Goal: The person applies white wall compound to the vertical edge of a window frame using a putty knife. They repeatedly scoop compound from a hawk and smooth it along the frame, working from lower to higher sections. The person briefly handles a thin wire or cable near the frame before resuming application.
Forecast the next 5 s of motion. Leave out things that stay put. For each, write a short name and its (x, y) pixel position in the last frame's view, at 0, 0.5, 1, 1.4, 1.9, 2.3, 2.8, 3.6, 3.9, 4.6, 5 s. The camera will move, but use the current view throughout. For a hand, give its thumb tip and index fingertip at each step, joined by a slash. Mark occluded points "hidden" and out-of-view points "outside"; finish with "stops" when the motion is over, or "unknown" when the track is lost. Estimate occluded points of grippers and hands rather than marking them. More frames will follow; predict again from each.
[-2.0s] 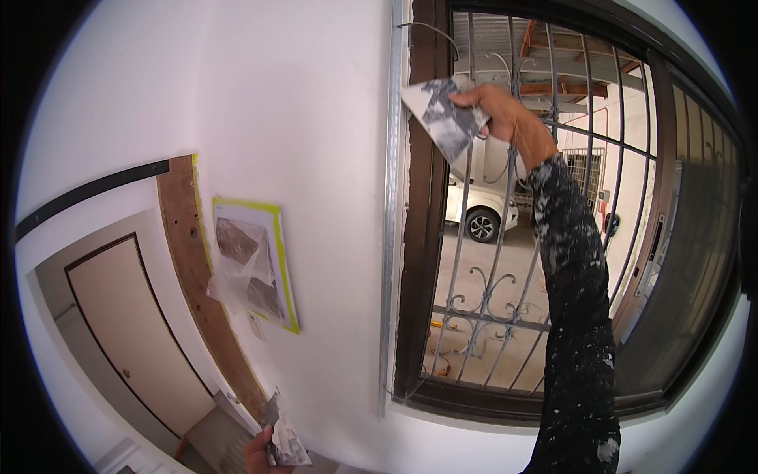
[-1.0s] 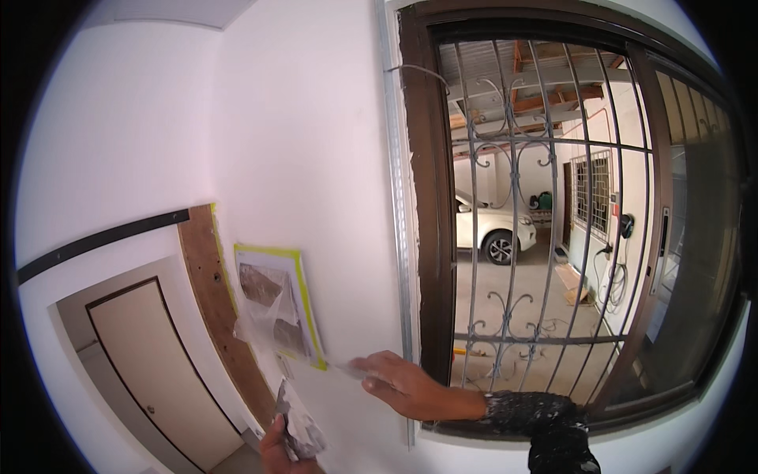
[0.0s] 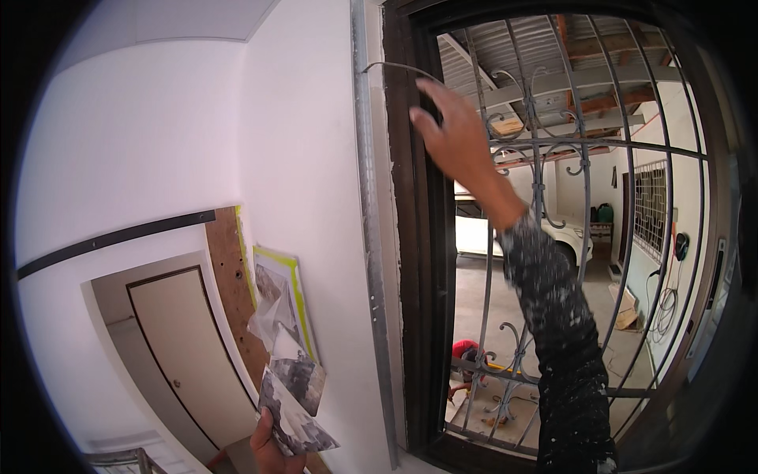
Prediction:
wide dark-stained putty knife: (298, 382) (260, 381) (256, 378) (261, 379) (271, 376) (286, 367) (290, 363) (341, 358) (408, 402) (511, 468) (510, 464)
wide compound-coated putty knife: (291, 419) (272, 420) (271, 420) (276, 421) (276, 421) (283, 420) (286, 416) (324, 393) (366, 420) outside outside
thin curved metal wire clip: (400, 65) (383, 64) (383, 70) (383, 79) (411, 80) (408, 73) (408, 71) hidden hidden hidden hidden
left hand: (265, 409)/(280, 398) (257, 420)/(270, 406) (258, 420)/(271, 407) (262, 419)/(274, 408) (259, 421)/(272, 408) (263, 421)/(273, 408) (267, 414)/(276, 407) (298, 388)/(311, 376) (315, 427)/(330, 398) outside (478, 473)/outside
right hand: (413, 110)/(422, 83) (378, 61)/(380, 58) (379, 65)/(381, 63) (380, 78)/(382, 73) (454, 100)/(449, 74) (451, 94)/(446, 77) (448, 96)/(445, 84) (362, 357)/(369, 380) (431, 433)/(421, 440) outside outside

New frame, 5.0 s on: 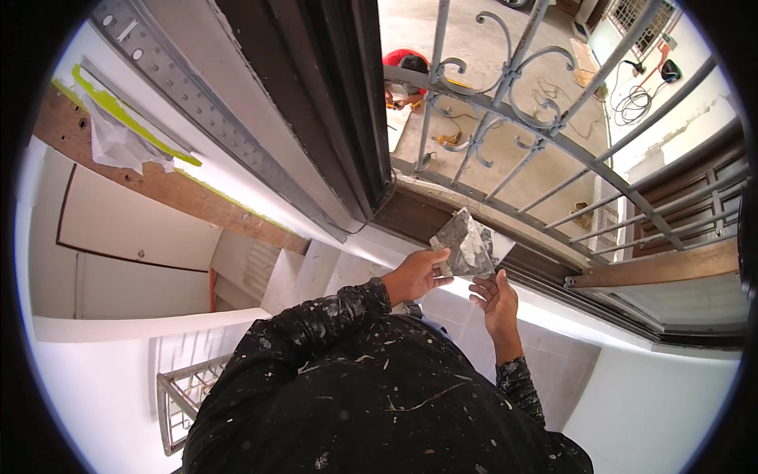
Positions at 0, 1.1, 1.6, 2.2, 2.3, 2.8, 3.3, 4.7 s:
wide dark-stained putty knife: (491, 248) (553, 309) stops
wide compound-coated putty knife: (463, 245) (507, 291) stops
left hand: (448, 251)/(452, 250) (121, 244)/(132, 216) unknown

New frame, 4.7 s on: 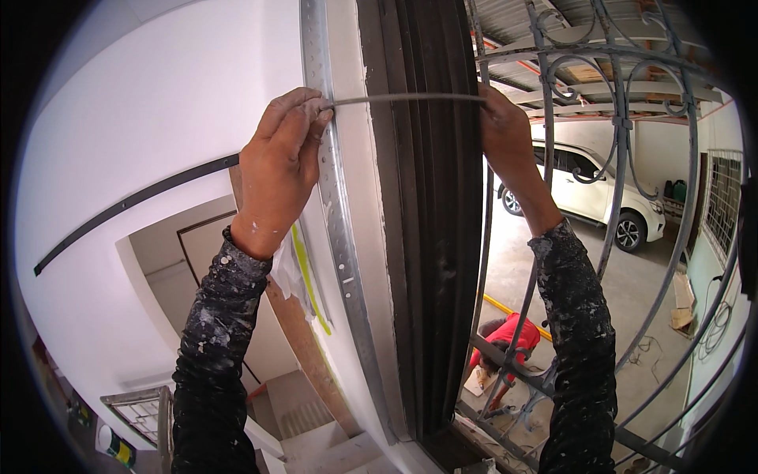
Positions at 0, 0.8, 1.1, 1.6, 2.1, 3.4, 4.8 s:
wide dark-stained putty knife: outside outside outside outside (498, 472) (257, 433) hidden
wide compound-coated putty knife: (476, 468) (476, 468) (476, 468) (485, 469) (467, 473) (165, 453) (250, 412)
thin curved metal wire clip: (405, 96) (419, 102) stops
left hand: (323, 117)/(319, 108) (303, 157)/(300, 122) (385, 463)/(391, 457) (463, 461)/(461, 467) outside (205, 446)/(216, 438) (274, 443)/(285, 428)
right hand: (470, 108)/(459, 88) (556, 124)/(555, 110) (594, 423)/(577, 429) outside outside (291, 437)/(296, 419) outside

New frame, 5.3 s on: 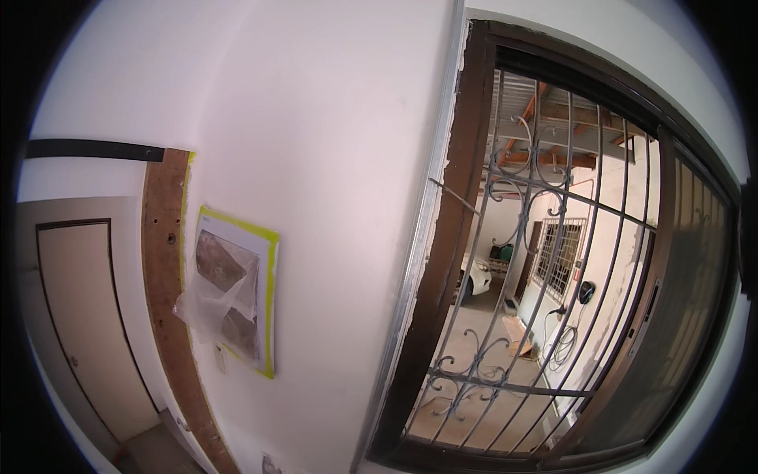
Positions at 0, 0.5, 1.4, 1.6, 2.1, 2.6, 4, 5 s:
wide dark-stained putty knife: hidden outside outside outside outside outside (493, 84) (463, 74)
wide compound-coated putty knife: (270, 465) outside outside outside outside (155, 456) (190, 460) (189, 472)
left hand: outside/(284, 473) outside outside outside outside outside/(146, 457) outside/(185, 467) outside
right hand: outside outside outside outside outside outside (495, 77)/(490, 87) (455, 74)/(461, 90)

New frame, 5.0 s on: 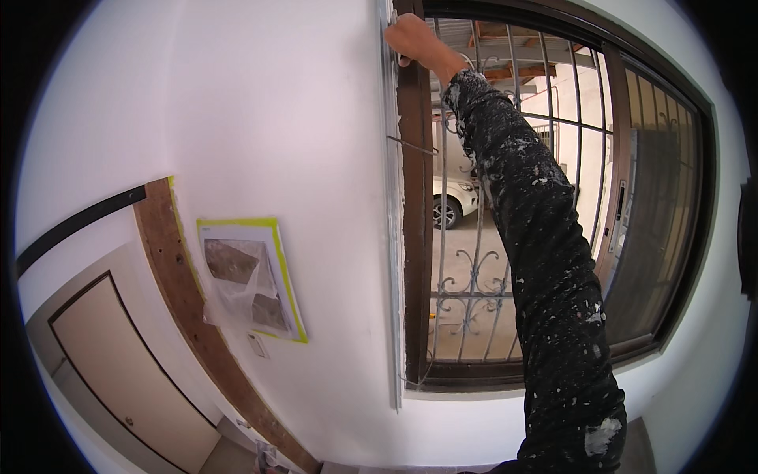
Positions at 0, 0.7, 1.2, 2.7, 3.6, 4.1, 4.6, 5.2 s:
wide dark-stained putty knife: (394, 36) (420, 47) (390, 49) (426, 168) (350, 406) (447, 65) (402, 41) outside
wide compound-coated putty knife: (268, 457) (270, 442) (270, 457) (296, 422) (282, 398) (251, 424) (240, 463) (245, 454)
left hand: outside/(271, 468) (274, 469)/(265, 455) (274, 473)/(265, 460) (278, 424)/(282, 404) (294, 421)/(284, 412) (257, 432)/(251, 418) (248, 472)/(239, 460) (251, 468)/(241, 450)
right hand: (388, 38)/(396, 50) (418, 37)/(421, 48) (387, 42)/(390, 52) (425, 206)/(411, 189) (371, 380)/(358, 391) (451, 59)/(451, 65) (392, 25)/(396, 35) outside

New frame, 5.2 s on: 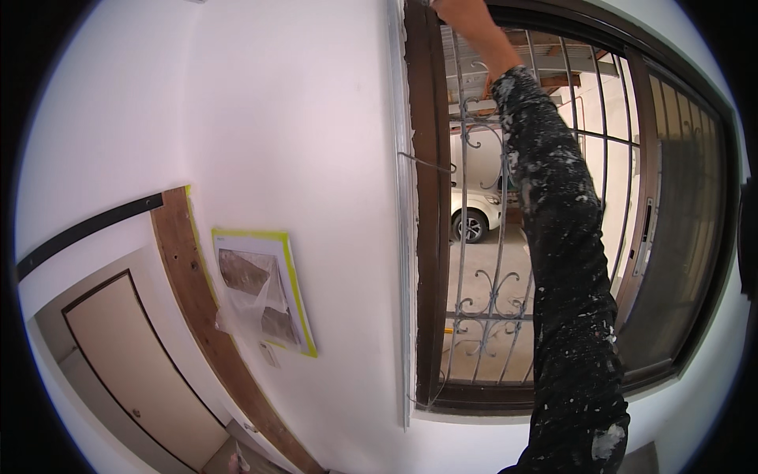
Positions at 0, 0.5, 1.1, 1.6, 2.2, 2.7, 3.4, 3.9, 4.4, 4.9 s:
wide dark-stained putty knife: (429, 4) (413, 28) (430, 24) (414, 36) (418, 111) (382, 416) (464, 365) (445, 372) (442, 52) (415, 39)
wide compound-coated putty knife: (242, 460) (245, 458) (252, 455) (256, 457) (263, 462) (329, 362) (351, 355) (349, 361) (283, 423) (249, 439)
left hand: outside/(238, 456) outside/(243, 459) (257, 469)/(249, 455) (259, 470)/(251, 455) outside/(257, 462) (319, 379)/(340, 362) (345, 367)/(338, 347) (338, 377)/(342, 371) (285, 431)/(281, 412) (257, 465)/(248, 455)
right hand: outside/(431, 1) (412, 42)/(419, 42) (429, 39)/(436, 49) (415, 51)/(419, 52) (427, 127)/(427, 110) (423, 410)/(375, 390) (495, 350)/(473, 364) (477, 360)/(465, 345) (441, 42)/(441, 50) (402, 13)/(406, 23)

